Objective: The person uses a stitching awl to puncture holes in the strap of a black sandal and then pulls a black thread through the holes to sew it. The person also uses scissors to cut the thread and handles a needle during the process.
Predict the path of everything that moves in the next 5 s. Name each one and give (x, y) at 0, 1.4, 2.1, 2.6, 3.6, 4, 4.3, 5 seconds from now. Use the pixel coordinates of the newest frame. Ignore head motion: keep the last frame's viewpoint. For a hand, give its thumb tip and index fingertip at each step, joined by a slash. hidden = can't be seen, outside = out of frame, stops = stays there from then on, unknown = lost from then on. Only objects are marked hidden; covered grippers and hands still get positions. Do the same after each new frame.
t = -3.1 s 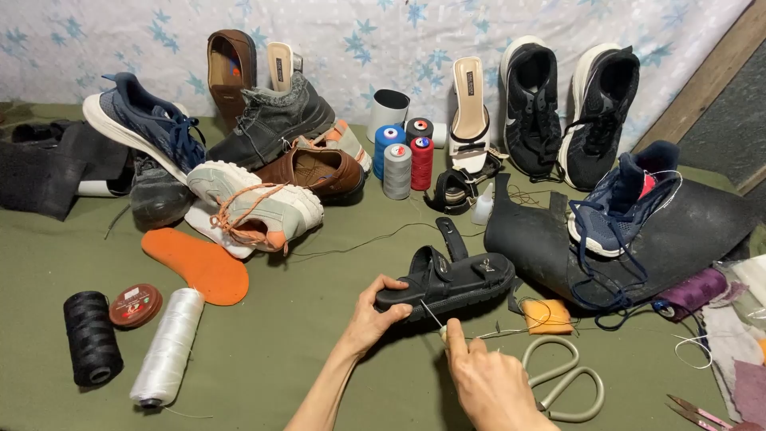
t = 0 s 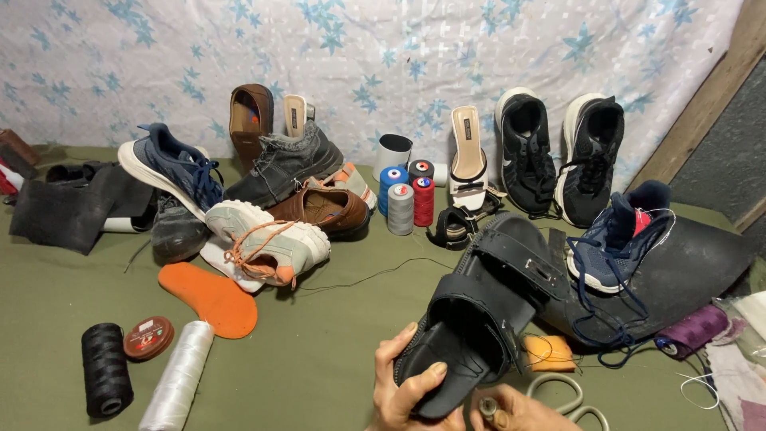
black two-strap sandal: (476, 314) (468, 297) (470, 309) (465, 300) (432, 305) stops
wooden-handled stitching awl: (491, 411) hidden (473, 384) (480, 379) (452, 351) (434, 350) (434, 343) (439, 341)
left hand: (447, 380)/(445, 370) (446, 366)/(441, 348) (442, 372)/(432, 354) (437, 368)/(423, 347) (411, 333)/(401, 328) (401, 332)/(393, 330) stops

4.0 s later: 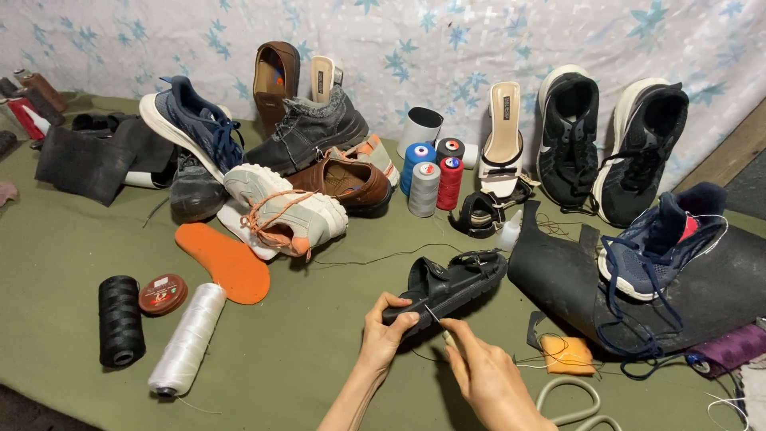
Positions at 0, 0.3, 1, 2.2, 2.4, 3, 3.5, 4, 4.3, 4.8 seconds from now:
black two-strap sandal: (445, 291) (444, 290) (449, 290) (461, 307) (459, 305) (454, 299) stops
wooden-handled stitching awl: (448, 336) (449, 329) (454, 327) (467, 371) (457, 369) (454, 366) (450, 365) (446, 364) (445, 364) (448, 358)
left hand: (415, 314)/(406, 310) (413, 314)/(404, 311) (418, 317)/(407, 314) (428, 319)/(431, 320) (428, 325)/(435, 317) (420, 324)/(420, 310) (424, 343)/(418, 327) stops
right hand: (449, 347)/(443, 325) (451, 328)/(437, 325) (458, 328)/(441, 323) (462, 382)/(475, 387) (453, 370)/(459, 392) (448, 368)/(453, 393) (453, 362)/(448, 385) (443, 367)/(447, 389) (441, 367)/(445, 378) (445, 357)/(442, 379)

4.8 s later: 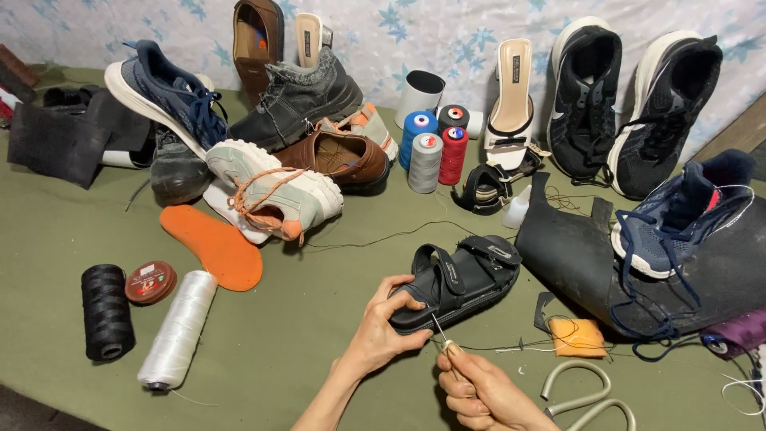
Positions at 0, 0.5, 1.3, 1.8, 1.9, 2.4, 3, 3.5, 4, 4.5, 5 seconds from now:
black stitching thread: (475, 348) (475, 348) (472, 352) (472, 350) (472, 350) (473, 351) (473, 344) (472, 345) (427, 305) stops
left hand: (427, 334)/(419, 316) (416, 306)/(426, 296) (417, 314)/(421, 318) (421, 317)/(421, 322) (425, 315)/(421, 322) (419, 336)/(418, 315) (423, 331)/(420, 315) (420, 331)/(418, 317) (420, 305)/(419, 307) (422, 304)/(416, 312) (418, 307)/(415, 314)
right hand: (448, 346)/(446, 369) (451, 355)/(441, 378) (450, 357)/(443, 378) (450, 358)/(442, 377) (450, 357)/(442, 377) (452, 347)/(441, 365) (441, 352)/(441, 368) (440, 355)/(444, 358) (439, 357)/(443, 381) (446, 357)/(435, 379) (448, 354)/(436, 381)

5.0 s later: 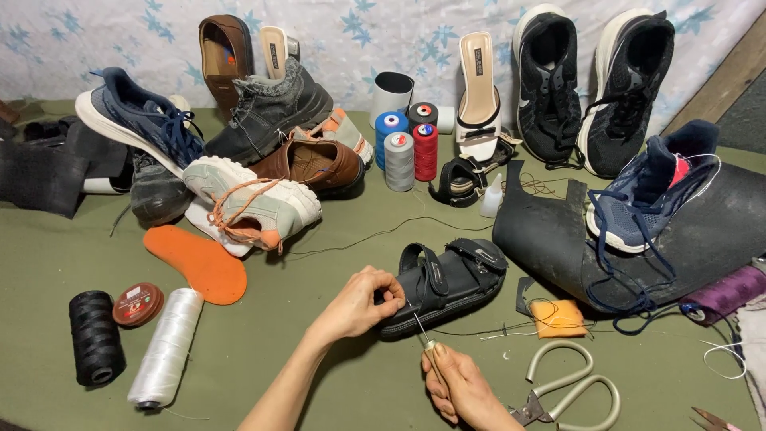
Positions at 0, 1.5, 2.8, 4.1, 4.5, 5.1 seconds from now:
black two-strap sandal: (440, 287) (445, 283) (460, 299) (463, 301) (459, 294) (450, 290)
wooden-handled stitching awl: (431, 348) (425, 346) (438, 370) (445, 363) (444, 350) (441, 344)
black stitching thread: (408, 300) (411, 297) (431, 336) (426, 329) stops
left hand: (400, 301)/(397, 307) (406, 288)/(401, 292) (422, 301)/(413, 304) (424, 300)/(419, 287) (422, 293)/(419, 278) (418, 286)/(419, 270)
right hand: (434, 343)/(425, 371) (427, 350)/(419, 362) (434, 384)/(445, 333) (434, 358)/(439, 352) (440, 349)/(436, 349) (437, 338)/(432, 335)

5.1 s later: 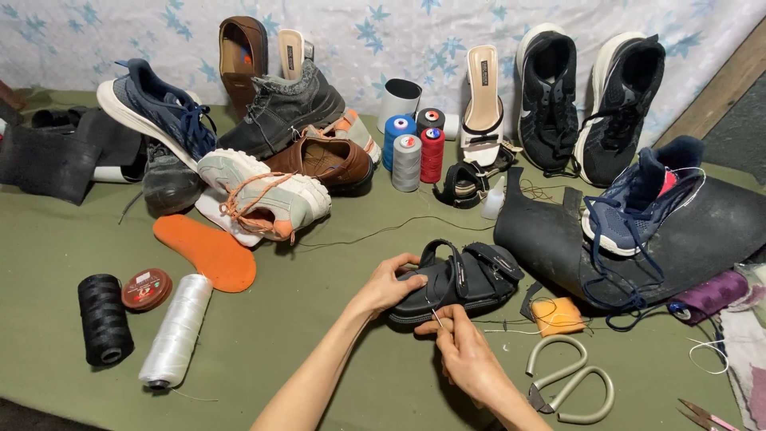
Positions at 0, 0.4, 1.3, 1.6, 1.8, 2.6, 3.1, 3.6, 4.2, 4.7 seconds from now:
wooden-handled stitching awl: (445, 334) (445, 339) (455, 339) (456, 346) (453, 345) (455, 358) (452, 353) (448, 351) stops
left hand: (423, 280)/(423, 266) (427, 281)/(428, 282) (432, 283)/(430, 276) (432, 283)/(430, 275) (433, 284)/(431, 277) (424, 278)/(424, 274) (421, 278)/(421, 276) stops
right hand: (442, 328)/(436, 325) (441, 334)/(437, 329) (447, 345)/(458, 356) (451, 336)/(458, 352) (449, 346)/(452, 365) (449, 365)/(460, 384) (443, 362)/(458, 372) (443, 351)/(447, 373) stops

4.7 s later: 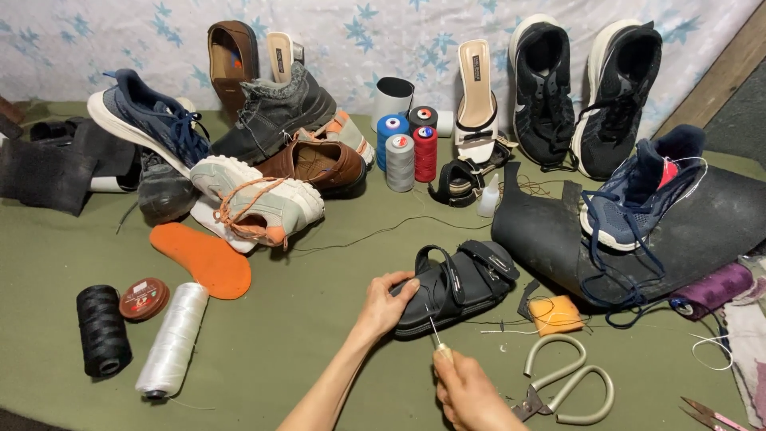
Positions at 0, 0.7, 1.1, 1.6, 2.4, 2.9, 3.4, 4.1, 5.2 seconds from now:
wooden-handled stitching awl: (442, 351) (443, 351) (442, 352) (442, 352) (441, 353) (420, 357) (420, 356) (422, 359) (425, 363)
black stitching thread: (426, 298) (395, 294) (422, 303) (423, 302) (422, 303) (419, 304) (417, 303) (419, 305) (420, 313)
left hand: (416, 282)/(415, 275) (378, 283)/(385, 277) (418, 304)/(421, 295) (412, 307)/(414, 309) (403, 309)/(413, 308) (403, 305)/(410, 305) (399, 297)/(407, 301) (419, 294)/(406, 290) (416, 303)/(427, 300)
right hand: (437, 351)/(442, 375) (435, 350)/(444, 378) (435, 351)/(444, 379) (434, 353)/(445, 379) (436, 351)/(437, 377) (415, 357)/(410, 374) (410, 359)/(405, 372) (413, 364)/(406, 377) (416, 367)/(411, 381)

